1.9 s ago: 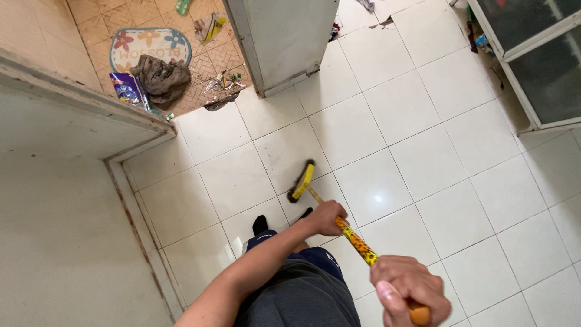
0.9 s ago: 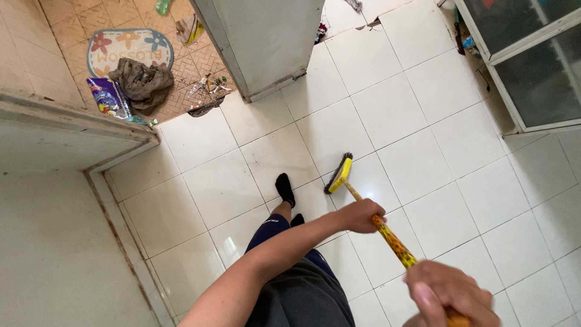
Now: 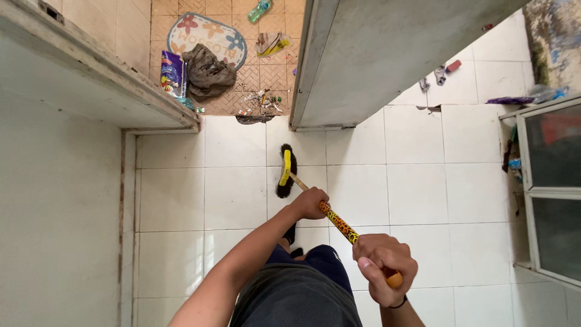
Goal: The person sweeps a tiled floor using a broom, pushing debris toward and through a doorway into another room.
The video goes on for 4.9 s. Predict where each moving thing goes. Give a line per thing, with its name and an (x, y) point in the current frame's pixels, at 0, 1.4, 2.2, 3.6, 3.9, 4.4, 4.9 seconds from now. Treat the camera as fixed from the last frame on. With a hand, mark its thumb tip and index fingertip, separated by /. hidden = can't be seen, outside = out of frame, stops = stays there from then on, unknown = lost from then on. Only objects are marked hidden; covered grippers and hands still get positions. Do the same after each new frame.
yellow broom with leopard-print handle: (326, 209) (366, 141) (289, 213) (237, 232) (228, 236) (182, 246) (137, 251)
left hand: (327, 211)/(322, 209) (358, 156)/(353, 156) (298, 204)/(297, 208) (258, 206)/(258, 215) (256, 203)/(255, 214) (216, 209)/(218, 220) (179, 228)/(178, 240)
right hand: (363, 259)/(383, 275) (462, 136)/(478, 143) (322, 191)/(341, 179) (250, 262)/(263, 256) (237, 280)/(255, 262) (174, 283)/(187, 279) (105, 229)/(111, 221)

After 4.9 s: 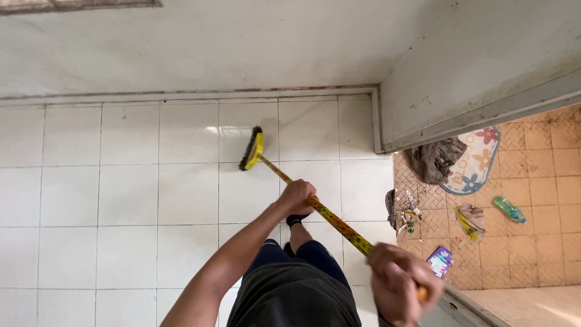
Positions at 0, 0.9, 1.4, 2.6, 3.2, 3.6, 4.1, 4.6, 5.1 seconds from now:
yellow broom with leopard-print handle: (314, 203) (405, 199) (362, 129) (407, 99) (412, 103) (411, 148) (402, 148) (384, 203) (333, 219)
left hand: (314, 201)/(303, 203) (381, 206)/(375, 205) (342, 143)/(340, 139) (380, 122)/(377, 113) (380, 126)/(380, 118) (381, 172)/(379, 164) (371, 173)/(367, 161) (358, 217)/(357, 210) (299, 214)/(302, 209)
right hand: (387, 265)/(397, 274) (499, 273)/(503, 297) (434, 145)/(430, 165) (448, 107)/(432, 114) (468, 116)/(453, 125) (443, 152)/(432, 169) (439, 171)/(425, 183) (396, 250)/(373, 273) (334, 250)/(322, 270)

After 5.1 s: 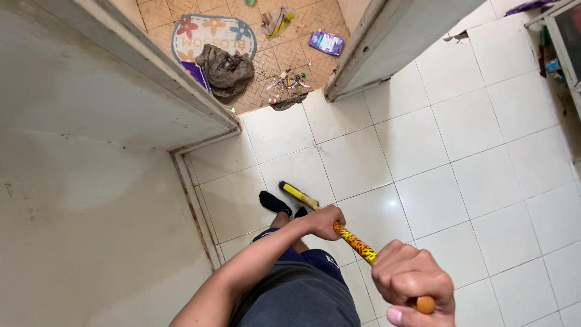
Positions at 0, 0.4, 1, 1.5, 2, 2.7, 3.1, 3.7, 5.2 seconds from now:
yellow broom with leopard-print handle: (340, 229) (340, 213) (394, 253) (341, 179) (317, 121) (352, 145) (320, 107) (312, 153) (280, 260)
left hand: (339, 234)/(333, 232) (336, 212)/(331, 208) (381, 264)/(371, 253) (328, 194)/(328, 189) (310, 141)/(309, 137) (341, 176)/(343, 173) (313, 136)/(314, 131) (304, 169)/(305, 164) (273, 260)/(280, 262)
right hand: (398, 317)/(416, 307) (387, 326)/(409, 319) outside (363, 207)/(370, 222) (339, 175)/(339, 187) (361, 128)/(363, 148) (331, 115)/(340, 130) (339, 225)/(341, 244) outside

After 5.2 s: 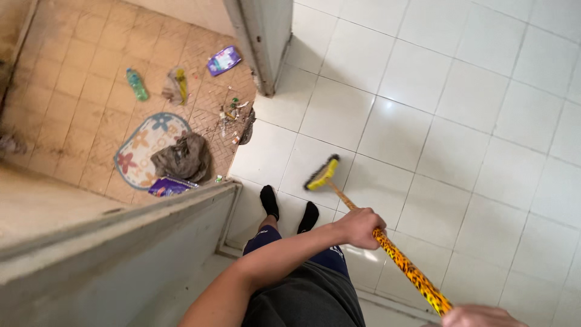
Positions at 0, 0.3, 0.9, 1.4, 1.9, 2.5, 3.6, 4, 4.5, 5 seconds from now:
yellow broom with leopard-print handle: (379, 235) (364, 194) (256, 133) (285, 157) (233, 138) (235, 137) (433, 168) (461, 130) (427, 32) outside
left hand: (373, 240)/(379, 236) (367, 203)/(370, 198) (270, 142)/(261, 143) (293, 171)/(292, 169) (250, 149)/(245, 149) (256, 145)/(249, 146) (409, 187)/(416, 184) (423, 154)/(426, 153) (412, 58)/(399, 68) outside/(364, 13)
right hand: (436, 326)/outside (368, 211)/(381, 240) (277, 158)/(289, 172) (314, 223)/(330, 224) (244, 162)/(250, 175) (237, 167)/(250, 177) (525, 243)/(528, 251) outside (573, 9)/outside outside

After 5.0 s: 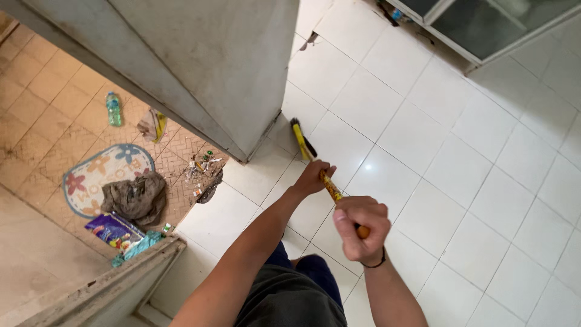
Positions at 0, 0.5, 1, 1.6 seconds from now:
yellow broom with leopard-print handle: (326, 180) (283, 194) (279, 197) (437, 174)
left hand: (336, 169)/(325, 176) (291, 198)/(288, 194) (285, 195)/(280, 197) (411, 177)/(406, 180)
right hand: (341, 211)/(353, 232) (347, 186)/(358, 203) (372, 213)/(393, 216) outside

